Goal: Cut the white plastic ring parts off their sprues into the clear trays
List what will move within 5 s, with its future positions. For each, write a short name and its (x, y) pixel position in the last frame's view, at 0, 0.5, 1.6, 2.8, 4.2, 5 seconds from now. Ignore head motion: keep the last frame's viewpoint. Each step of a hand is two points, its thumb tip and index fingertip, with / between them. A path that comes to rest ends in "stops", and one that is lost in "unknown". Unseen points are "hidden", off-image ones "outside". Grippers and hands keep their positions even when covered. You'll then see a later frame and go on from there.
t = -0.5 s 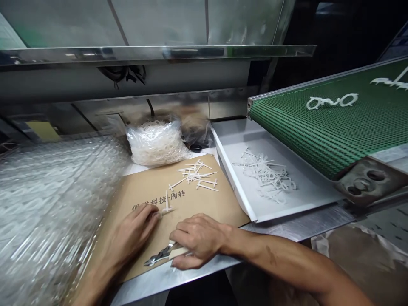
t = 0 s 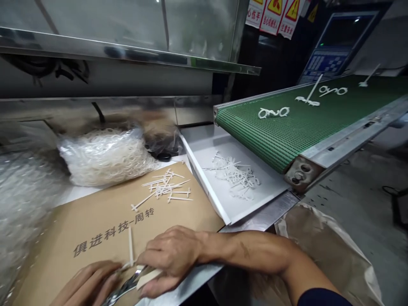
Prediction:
metal cutting nippers: (131, 283) (126, 274) (134, 259) (135, 259) (135, 266) (126, 293)
white plastic sprue: (125, 244) (120, 258) (132, 241) (140, 241) (158, 225) (158, 225)
white plastic ring: (111, 261) (108, 275) (112, 269) (114, 269) (113, 270) hidden
right hand: outside/(142, 264) (136, 290)/(144, 259) (136, 266)/(152, 275) (137, 266)/(151, 274) (144, 278)/(135, 260) (141, 300)/(127, 289)

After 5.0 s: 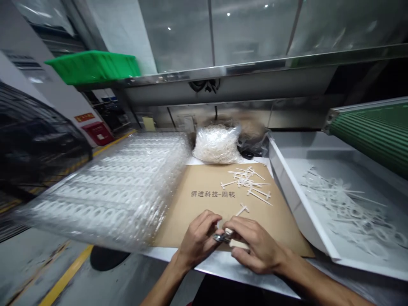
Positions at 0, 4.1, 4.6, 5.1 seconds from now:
left hand: (222, 229)/(224, 221) (96, 196)/(106, 185) (156, 304)/(157, 286) (93, 245)/(60, 229)

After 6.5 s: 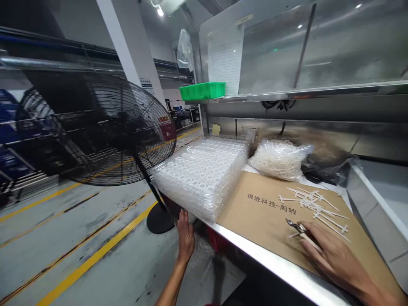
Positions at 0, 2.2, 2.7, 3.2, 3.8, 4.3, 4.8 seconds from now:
metal cutting nippers: (300, 229) (290, 208) hidden hidden (295, 212) stops
white plastic sprue: hidden hidden hidden outside (276, 208) (278, 216) (283, 224)
white plastic ring: hidden hidden hidden outside (255, 212) (264, 227) (266, 229)
white plastic ring: hidden hidden hidden outside (276, 216) (282, 224) (289, 232)
right hand: (303, 242)/(299, 227) (292, 219)/(294, 207) unknown

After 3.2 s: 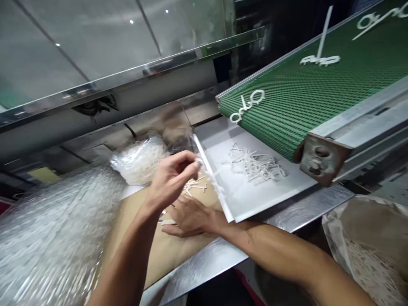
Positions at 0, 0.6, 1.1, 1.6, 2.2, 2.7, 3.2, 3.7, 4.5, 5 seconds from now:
metal cutting nippers: hidden (170, 210) (172, 211) (170, 210) (147, 245) (145, 250) (147, 249) (148, 249) stops
white plastic sprue: (213, 177) (143, 238) (158, 243) (166, 246) (144, 231) (155, 232) (158, 232) (159, 233) (162, 232) (186, 223)
white plastic ring: (199, 163) (131, 254) (143, 262) (146, 261) (122, 250) (125, 255) (127, 255) (128, 254) stops
white plastic ring: (220, 190) (155, 235) (168, 234) (175, 236) (152, 218) (161, 219) (165, 219) (166, 220) (169, 219) (193, 228)
left hand: (200, 166)/(201, 168) (131, 259)/(136, 251) (142, 272)/(147, 258) (145, 265)/(147, 256) (124, 253)/(122, 247) (130, 257)/(121, 249) (133, 257)/(122, 248) (135, 258)/(124, 248) (138, 257)/(128, 247) (134, 256)/(126, 247)

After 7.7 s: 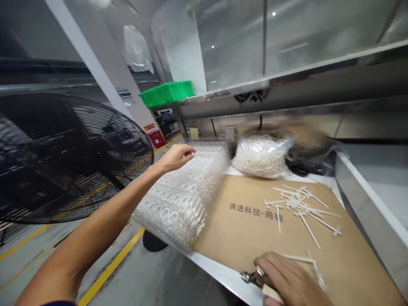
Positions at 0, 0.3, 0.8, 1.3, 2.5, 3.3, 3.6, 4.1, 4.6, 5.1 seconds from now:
metal cutting nippers: hidden outside outside outside (268, 239) (267, 242) (267, 243) (263, 246) stops
white plastic sprue: (309, 261) (309, 261) (316, 278) (269, 211) (253, 210) (262, 222) (263, 224) (261, 229) stops
white plastic ring: (321, 281) (321, 281) (286, 245) (260, 219) (248, 224) (251, 228) (249, 229) (246, 235) stops
left hand: (192, 157)/(194, 156) (233, 231)/(242, 219) (327, 300)/(320, 276) (258, 224)/(262, 217) (243, 230)/(252, 228) (243, 236)/(255, 237) (247, 238)/(245, 221) (247, 242)/(246, 228) stops

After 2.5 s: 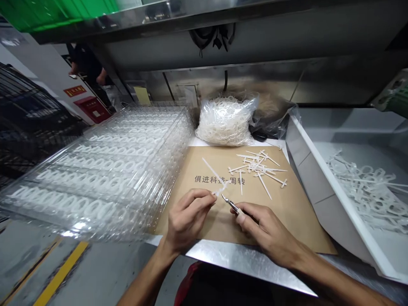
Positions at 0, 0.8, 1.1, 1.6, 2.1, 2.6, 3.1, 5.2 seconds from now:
metal cutting nippers: (233, 207) (232, 209) (232, 210) (228, 214) (228, 214) (228, 214) (229, 215) hidden
white plastic sprue: (219, 181) (228, 192) (229, 193) (226, 198) (227, 198) (227, 199) (228, 200) (286, 186)
white plastic ring: (213, 197) (216, 200) (215, 201) (211, 207) (211, 207) (211, 207) (211, 207) (15, 223)
left hand: (208, 203)/(217, 200) (208, 209)/(220, 209) (212, 210)/(210, 194) (213, 213)/(211, 200) (213, 214)/(211, 200) (213, 214)/(212, 201) (213, 214)/(212, 201) outside/(50, 199)
right hand: (236, 214)/(236, 223) (235, 214)/(241, 229) (234, 216)/(243, 231) (231, 220)/(239, 236) (231, 220)/(237, 234) stops

